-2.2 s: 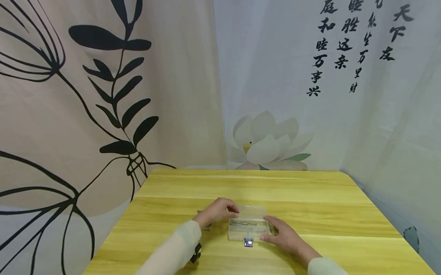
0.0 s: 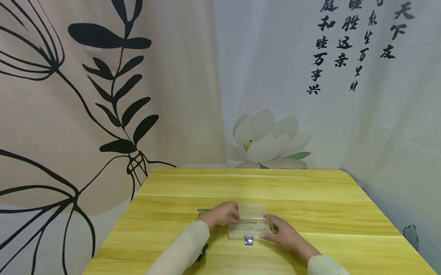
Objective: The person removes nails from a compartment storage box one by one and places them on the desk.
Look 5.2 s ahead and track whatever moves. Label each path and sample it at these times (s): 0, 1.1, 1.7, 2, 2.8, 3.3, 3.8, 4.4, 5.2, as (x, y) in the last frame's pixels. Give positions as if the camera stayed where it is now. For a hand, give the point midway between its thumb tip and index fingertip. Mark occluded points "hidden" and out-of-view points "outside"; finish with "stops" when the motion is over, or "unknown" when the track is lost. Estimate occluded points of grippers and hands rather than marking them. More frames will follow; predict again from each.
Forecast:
thin metal nail: (242, 222) (244, 221) (242, 222) (243, 221) (242, 219) (236, 209) (230, 206) (214, 205) (205, 206)
left hand: (236, 223) (237, 223) (235, 223) (236, 223) (236, 220) (229, 210) (222, 205) (208, 205) (198, 206)

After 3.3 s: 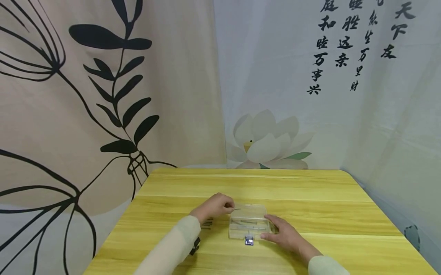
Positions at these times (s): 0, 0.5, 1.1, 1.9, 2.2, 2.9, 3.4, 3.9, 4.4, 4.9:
thin metal nail: (236, 209) (231, 207) (215, 205) (206, 206) (206, 204) (206, 204) (207, 206) stops
left hand: (230, 210) (223, 206) (208, 205) (199, 206) (199, 202) (200, 203) (201, 206) (200, 204) (205, 197) (219, 199)

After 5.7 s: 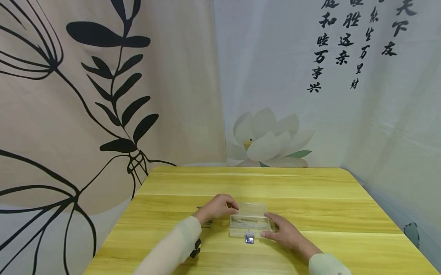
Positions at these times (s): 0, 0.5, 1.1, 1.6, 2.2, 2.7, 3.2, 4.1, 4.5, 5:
thin metal nail: (249, 221) (249, 221) (249, 221) (249, 221) (251, 221) (251, 223) (250, 222) (242, 206) (226, 205) (212, 212)
left hand: (234, 211) (243, 217) (245, 221) (245, 221) (243, 221) (244, 222) (244, 222) (233, 208) (219, 205) (205, 211)

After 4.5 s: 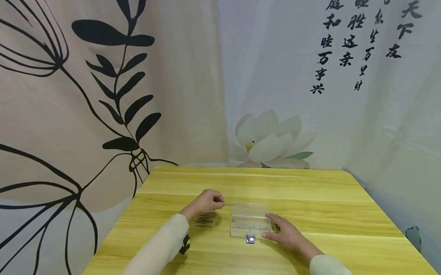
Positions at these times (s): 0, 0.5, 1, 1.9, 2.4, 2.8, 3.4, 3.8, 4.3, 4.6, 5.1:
thin metal nail: (227, 205) (214, 211) (205, 218) (204, 231) stops
left hand: (220, 205) (206, 210) (197, 219) (197, 229) (196, 228) (197, 225) (211, 214) (225, 212) (234, 214) (233, 217) (234, 220)

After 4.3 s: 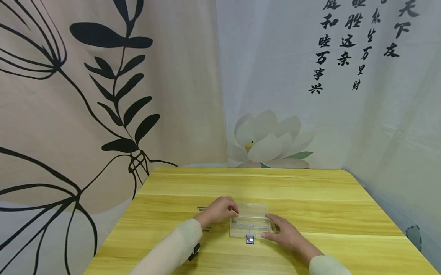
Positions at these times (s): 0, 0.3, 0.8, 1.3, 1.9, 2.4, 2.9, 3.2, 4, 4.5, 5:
thin metal nail: (239, 222) (239, 222) (239, 222) (241, 222) (242, 222) (242, 221) (243, 217) (242, 213) (226, 198) (213, 197) (207, 199)
left hand: (234, 215) (233, 217) (233, 220) (234, 221) (234, 222) (235, 221) (236, 219) (234, 214) (218, 199) (207, 197) (201, 199)

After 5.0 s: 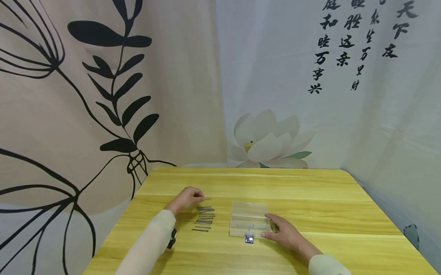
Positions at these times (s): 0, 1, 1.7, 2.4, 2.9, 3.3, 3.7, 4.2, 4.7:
left hand: (200, 199) (199, 202) (199, 203) (201, 199) (210, 196) (221, 199) (229, 203) (235, 209) (238, 213)

